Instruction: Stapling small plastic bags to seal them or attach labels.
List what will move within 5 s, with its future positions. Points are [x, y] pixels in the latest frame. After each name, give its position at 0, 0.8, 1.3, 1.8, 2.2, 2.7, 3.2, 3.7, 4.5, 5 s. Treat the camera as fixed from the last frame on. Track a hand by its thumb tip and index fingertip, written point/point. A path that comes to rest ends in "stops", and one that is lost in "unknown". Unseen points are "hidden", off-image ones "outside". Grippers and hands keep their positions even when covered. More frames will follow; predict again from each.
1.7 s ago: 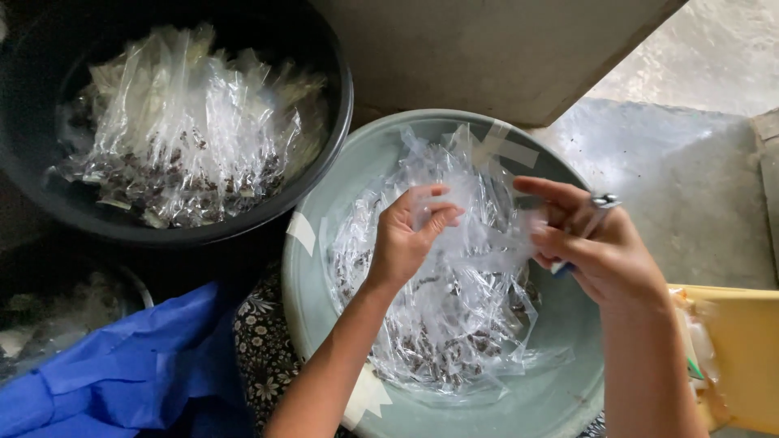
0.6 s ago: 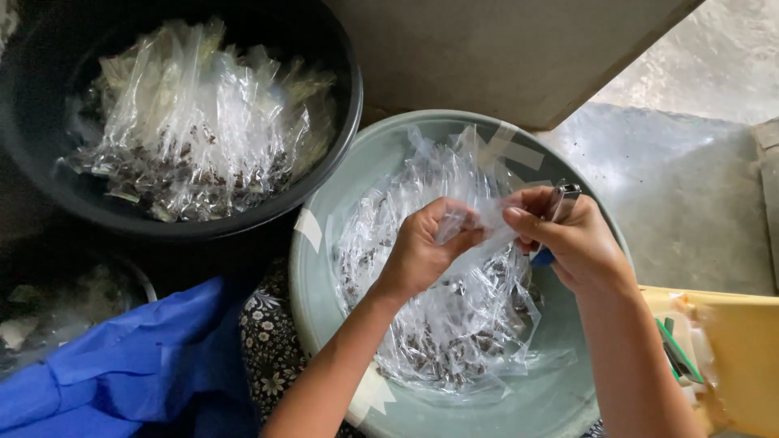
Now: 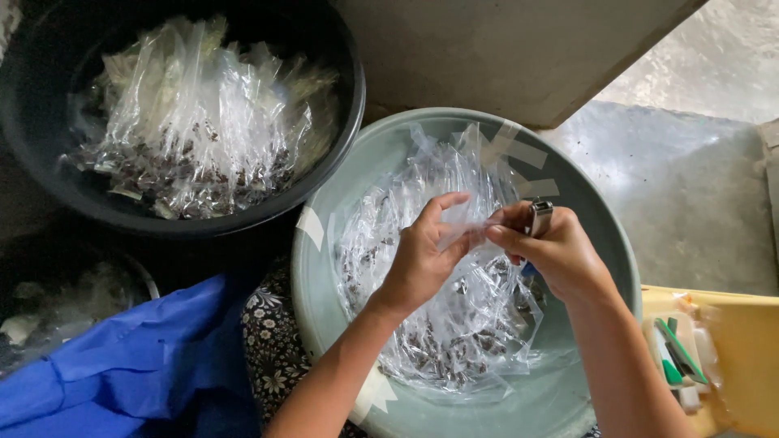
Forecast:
small blue and metal stapler: [537, 231] [571, 232] [518, 222] [575, 216] [536, 322] [632, 274] [600, 264] [537, 227] [558, 238] [555, 232]
bunch of small clear plastic bags with dark contents: [465, 231] [502, 244] [471, 237] [363, 267] [175, 138] hidden hidden hidden hidden hidden
bunch of small clear plastic bags with dark contents: hidden hidden hidden hidden hidden [569, 235] [512, 246] [477, 222] [461, 225] [477, 247]
left hand: [481, 237]/[467, 196] [509, 246]/[509, 273] [474, 243]/[469, 269] [371, 244]/[382, 256] [209, 150]/[177, 123] [422, 214]/[391, 202] [448, 187]/[457, 190] [477, 209]/[488, 212] [475, 207]/[478, 202] [470, 219]/[488, 240]
right hand: [495, 237]/[498, 226] [523, 225]/[534, 222] [520, 187]/[489, 203] [582, 181]/[566, 208] [514, 326]/[514, 327] [595, 261]/[600, 252] [557, 258]/[559, 245] [497, 236]/[496, 212] [511, 224]/[511, 217] [505, 229]/[510, 223]

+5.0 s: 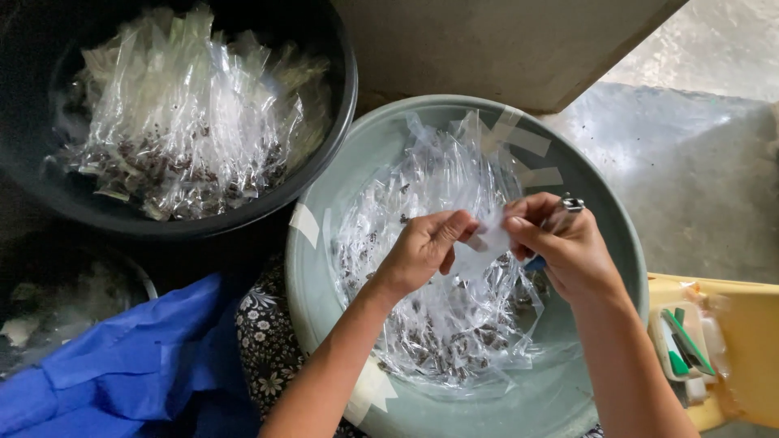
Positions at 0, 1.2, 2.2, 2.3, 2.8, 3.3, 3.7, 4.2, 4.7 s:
small blue and metal stapler: [555, 227] [607, 237] [561, 208] [514, 222] [523, 208] [527, 224] [504, 219] [589, 202] [599, 192]
bunch of small clear plastic bags with dark contents: [475, 243] [526, 243] [483, 231] [472, 225] [480, 267] [139, 88] hidden hidden hidden
bunch of small clear plastic bags with dark contents: hidden hidden hidden hidden hidden hidden hidden [530, 198] [507, 169]
left hand: [466, 215]/[485, 236] [435, 188]/[436, 192] [480, 234]/[485, 272] [474, 231]/[477, 263] [475, 282]/[473, 298] [168, 104]/[130, 70] [332, 134]/[334, 107] [455, 209]/[450, 208] [482, 181]/[492, 147]
right hand: [504, 224]/[509, 218] [569, 235]/[573, 223] [528, 182]/[530, 163] [500, 187]/[496, 177] [522, 165]/[512, 211] [508, 206]/[508, 213] [499, 197]/[495, 203] [575, 175]/[576, 180] [565, 181]/[558, 161]

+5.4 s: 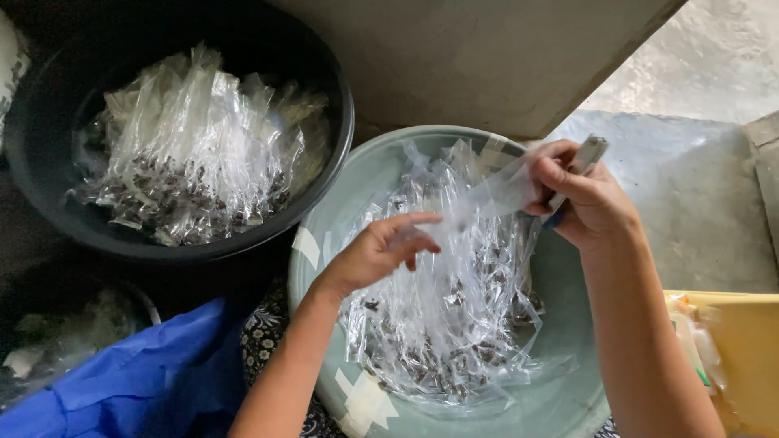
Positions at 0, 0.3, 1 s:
small blue and metal stapler: [573, 178] [564, 202] [495, 208]
bunch of small clear plastic bags with dark contents: [487, 202] [457, 227] [441, 227]
left hand: [423, 239]/[437, 213] [407, 200]/[412, 176] [428, 211]/[446, 196]
right hand: [552, 163]/[548, 161] [528, 200]/[527, 185] [450, 224]/[446, 192]

